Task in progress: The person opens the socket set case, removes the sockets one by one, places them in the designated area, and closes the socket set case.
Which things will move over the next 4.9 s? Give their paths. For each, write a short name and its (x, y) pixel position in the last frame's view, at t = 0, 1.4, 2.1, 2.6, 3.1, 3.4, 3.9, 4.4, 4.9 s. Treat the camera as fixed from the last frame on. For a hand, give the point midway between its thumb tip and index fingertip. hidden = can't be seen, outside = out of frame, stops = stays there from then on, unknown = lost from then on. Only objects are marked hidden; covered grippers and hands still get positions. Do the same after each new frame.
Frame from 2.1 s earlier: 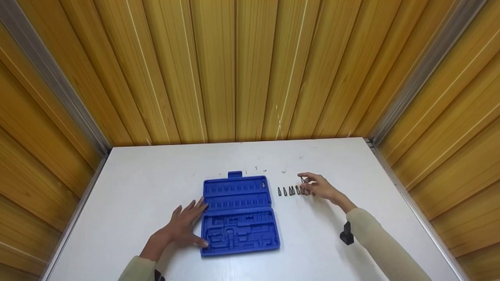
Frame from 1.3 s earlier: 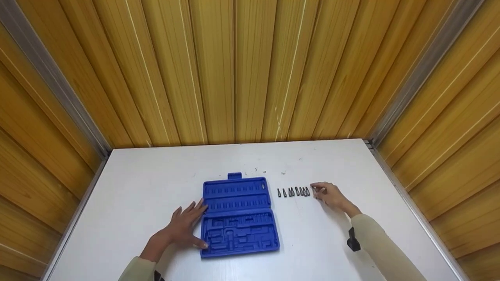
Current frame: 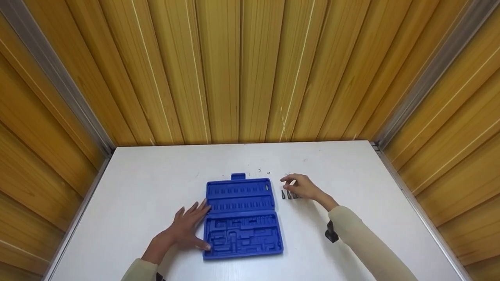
small metal bit socket: (267, 187) (268, 184) (268, 182) (271, 180) (279, 173) (293, 173) (315, 178) (321, 184) (326, 187)
right hand: (288, 186) (270, 188) (271, 188) (273, 185) (282, 179) (295, 175) (318, 179) (324, 188) (329, 191)

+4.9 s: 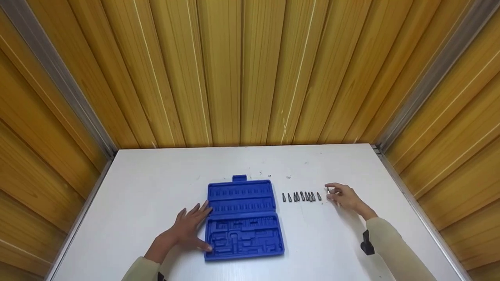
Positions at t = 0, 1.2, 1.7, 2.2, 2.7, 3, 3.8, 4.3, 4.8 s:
blue plastic socket case: (243, 218) (243, 218) (243, 218) (243, 218) (243, 218) (243, 218) (241, 220) (239, 206) (241, 208)
right hand: (331, 194) (327, 199) (328, 196) (306, 199) (283, 198) (279, 199) (274, 195) (275, 182) (277, 186)

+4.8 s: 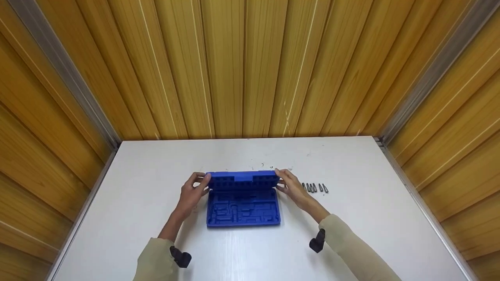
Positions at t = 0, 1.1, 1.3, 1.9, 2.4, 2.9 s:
left hand: (214, 178) (222, 200) stops
right hand: (279, 176) (275, 197) (274, 195) (254, 188) (250, 195) (249, 194)

